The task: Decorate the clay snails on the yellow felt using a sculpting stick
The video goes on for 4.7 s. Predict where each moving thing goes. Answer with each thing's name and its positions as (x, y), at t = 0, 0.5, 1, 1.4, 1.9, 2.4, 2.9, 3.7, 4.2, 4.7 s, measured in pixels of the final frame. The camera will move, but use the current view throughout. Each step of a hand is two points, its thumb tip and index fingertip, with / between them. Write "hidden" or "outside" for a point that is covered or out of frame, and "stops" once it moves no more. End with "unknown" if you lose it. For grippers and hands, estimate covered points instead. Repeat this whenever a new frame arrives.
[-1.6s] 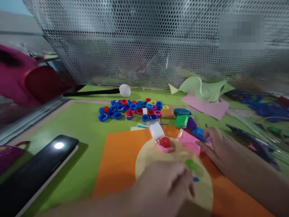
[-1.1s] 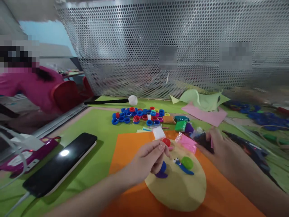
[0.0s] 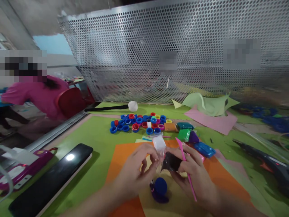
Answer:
pink sculpting stick: (187, 170) (186, 170) (182, 171) (181, 169) (181, 169) (185, 166) (184, 164) (182, 162) (182, 153) (187, 139)
black clay packet: (172, 162) (172, 166) (170, 168) (167, 166) (167, 166) (168, 163) (167, 160) (167, 158) (173, 148) (182, 141)
left hand: (155, 159)/(157, 163) (158, 165)/(163, 164) (155, 162)/(158, 167) (154, 162)/(159, 165) (154, 160)/(162, 161) (149, 155)/(156, 159) (154, 154)/(152, 160) (155, 156)/(156, 160) (154, 154)/(155, 160) (155, 152)/(155, 156)
right hand: (176, 163)/(179, 178) (175, 165)/(182, 185) (172, 170)/(177, 185) (170, 171)/(175, 183) (170, 170)/(175, 182) (173, 167)/(177, 177) (172, 166)/(176, 171) (170, 165)/(173, 167) (173, 151)/(176, 148) (182, 140)/(180, 136)

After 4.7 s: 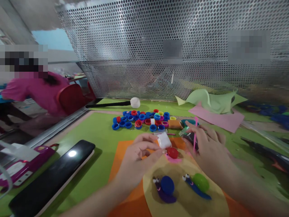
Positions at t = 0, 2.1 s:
pink sculpting stick: (195, 136) (195, 183)
left hand: (162, 150)/(163, 153) (173, 170)/(175, 166)
right hand: (190, 138)/(188, 133) (206, 194)/(204, 201)

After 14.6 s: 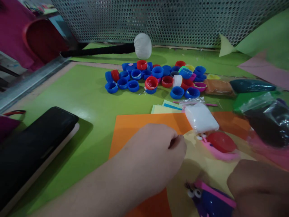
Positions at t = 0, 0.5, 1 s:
left hand: (181, 144)/(170, 160) (181, 140)/(170, 161) (181, 136)/(168, 158)

